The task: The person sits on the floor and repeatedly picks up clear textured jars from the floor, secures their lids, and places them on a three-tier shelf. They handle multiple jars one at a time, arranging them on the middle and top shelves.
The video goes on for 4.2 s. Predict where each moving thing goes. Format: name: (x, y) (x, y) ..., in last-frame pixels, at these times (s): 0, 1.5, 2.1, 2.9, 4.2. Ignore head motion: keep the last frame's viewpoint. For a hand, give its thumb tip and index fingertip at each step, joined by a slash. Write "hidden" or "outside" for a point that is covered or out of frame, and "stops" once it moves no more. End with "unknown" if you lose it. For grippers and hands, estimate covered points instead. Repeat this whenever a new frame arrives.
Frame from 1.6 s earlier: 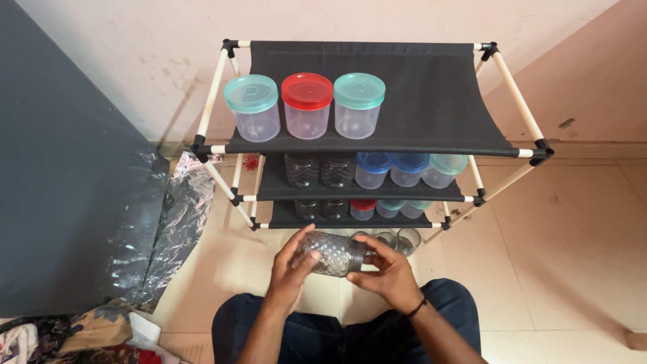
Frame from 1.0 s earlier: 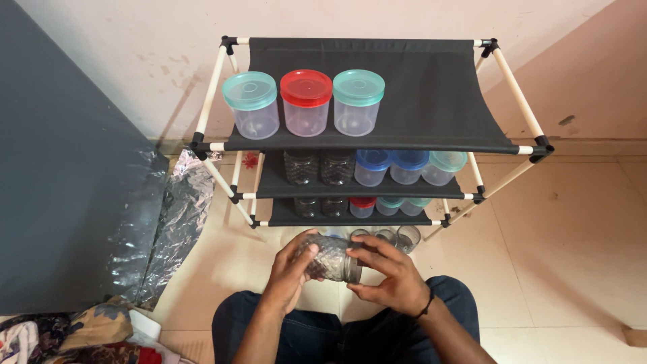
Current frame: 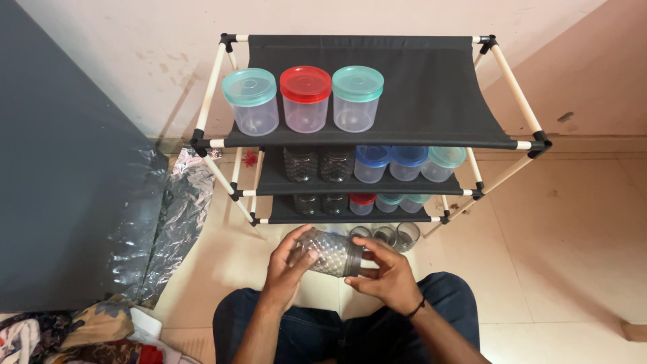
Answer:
left hand: (315, 254)/(312, 227) (317, 240)/(319, 218) (307, 233)/(320, 236) (320, 240)/(325, 229) (318, 236)/(328, 234)
right hand: (350, 282)/(352, 240) (355, 271)/(358, 231) (352, 286)/(341, 256) (355, 283)/(355, 241) (356, 287)/(350, 254)

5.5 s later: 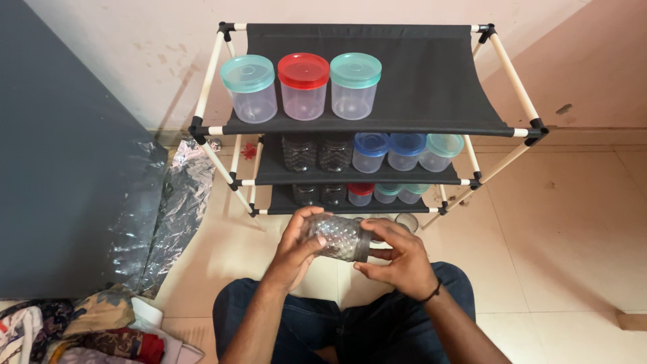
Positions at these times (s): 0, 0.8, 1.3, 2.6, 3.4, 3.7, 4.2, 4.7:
clear textured jar with dark lid: (337, 238) (335, 246) (338, 241) (369, 205) (419, 81) (413, 77) stops
left hand: (323, 240)/(322, 211) (311, 219)/(327, 220) (324, 230)/(324, 216) (383, 229)/(353, 191) (387, 87)/(375, 21) (372, 99)/(369, 25) (366, 101)/(372, 29) (375, 100)/(371, 30)
right hand: (360, 267)/(361, 224) (359, 276)/(349, 246) (358, 266)/(360, 219) (380, 226)/(390, 180) (423, 90)/(451, 53) (418, 85)/(444, 54) (418, 86)/(436, 55) (419, 83)/(439, 52)

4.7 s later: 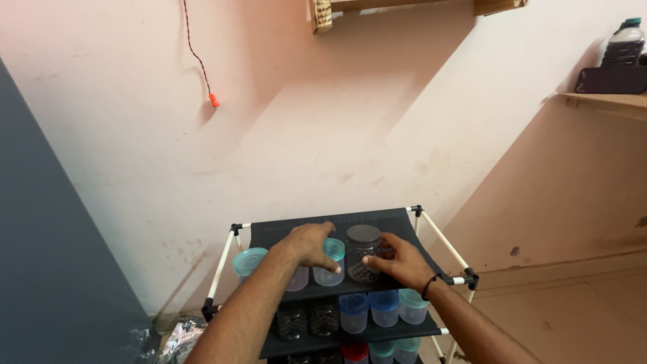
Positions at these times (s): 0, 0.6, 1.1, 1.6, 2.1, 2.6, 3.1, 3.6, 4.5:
left hand: (337, 276)/(329, 230) (333, 274)/(327, 227) (336, 263)/(323, 215) (340, 338)/(330, 290) outside/(330, 357) outside outside outside outside
right hand: (365, 261)/(377, 237) (366, 268)/(379, 233) (375, 269)/(388, 230) (382, 316)/(383, 277) outside/(344, 360) outside outside outside outside

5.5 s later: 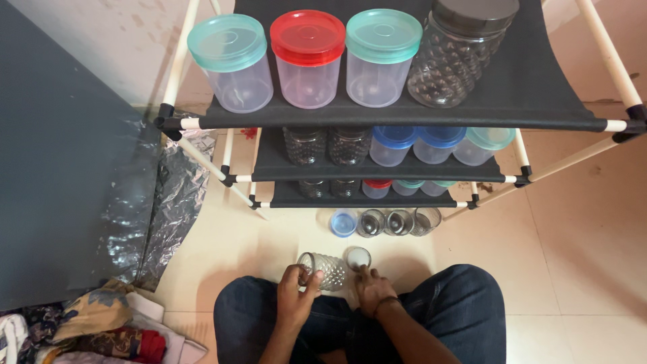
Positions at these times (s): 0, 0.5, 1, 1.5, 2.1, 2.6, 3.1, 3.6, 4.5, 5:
clear textured jar: (322, 272) (324, 273) (320, 276) (339, 274) (352, 274) (347, 269) (349, 266) (352, 264) (351, 253) (354, 255)
smoky gray jar lid: (358, 259) (363, 268) (362, 273) (382, 267) (377, 270) (379, 273) (380, 279) (384, 277) (384, 262) (386, 267)
left hand: (320, 272)/(310, 274) (325, 277)/(301, 253) (309, 270)/(308, 246) (326, 279)/(334, 250) (322, 257)/(340, 251) (338, 261)/(337, 238) (322, 243)/(333, 235) (317, 242)/(338, 235) (334, 248)/(332, 224) (329, 238)/(339, 228)
right hand: (361, 292)/(359, 277) (359, 297)/(359, 281) (372, 271)/(363, 258) (374, 289)/(373, 250) (384, 291)/(371, 242) (374, 297)/(375, 244) (370, 305)/(365, 272) (376, 304)/(376, 270) (377, 286)/(383, 240) (380, 294)/(380, 263)

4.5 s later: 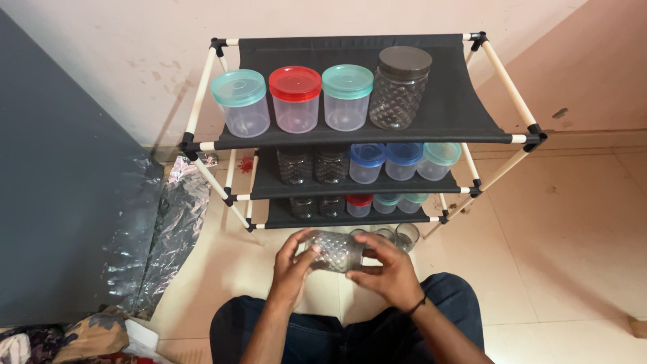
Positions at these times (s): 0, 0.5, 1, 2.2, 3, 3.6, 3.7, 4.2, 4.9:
left hand: (317, 248)/(315, 231) (312, 240)/(321, 235) (311, 240)/(322, 236) (315, 249)/(318, 229) (314, 246)/(327, 242) (322, 253)/(323, 235) (324, 256)/(322, 231) (326, 244)/(331, 231) (320, 249)/(325, 232)
right hand: (351, 274)/(354, 237) (354, 280)/(351, 251) (357, 280)/(354, 250) (356, 278)/(357, 238) (359, 289)/(352, 257) (355, 287)/(353, 245) (356, 280)/(358, 235) (362, 283)/(359, 240) (361, 282)/(360, 242)

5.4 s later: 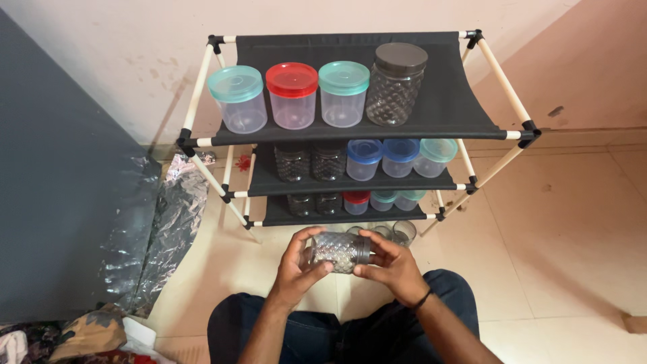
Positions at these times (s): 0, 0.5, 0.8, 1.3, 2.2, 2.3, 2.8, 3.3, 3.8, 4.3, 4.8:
clear textured jar: (337, 253) (332, 257) (342, 255) (331, 261) (335, 270) (337, 271) (335, 260) stops
smoky gray jar lid: (363, 253) (356, 258) (370, 258) (356, 263) (360, 269) (361, 270) (361, 251) stops
left hand: (330, 264)/(321, 230) (318, 248)/(323, 235) (337, 275)/(332, 236) (323, 254)/(325, 241) (327, 251)/(330, 259) (327, 253)/(328, 257) (344, 283)/(321, 244) (338, 268)/(325, 240) (341, 273)/(320, 239) (336, 266)/(326, 241) (348, 282)/(323, 240)
right hand: (357, 271)/(357, 230) (353, 285)/(349, 246) (369, 260)/(361, 237) (355, 291)/(350, 246) (361, 298)/(351, 261) (361, 296)/(352, 256) (364, 269)/(365, 219) (366, 277)/(365, 231) (363, 273)/(356, 229) (366, 286)/(358, 239) (365, 270)/(356, 231)

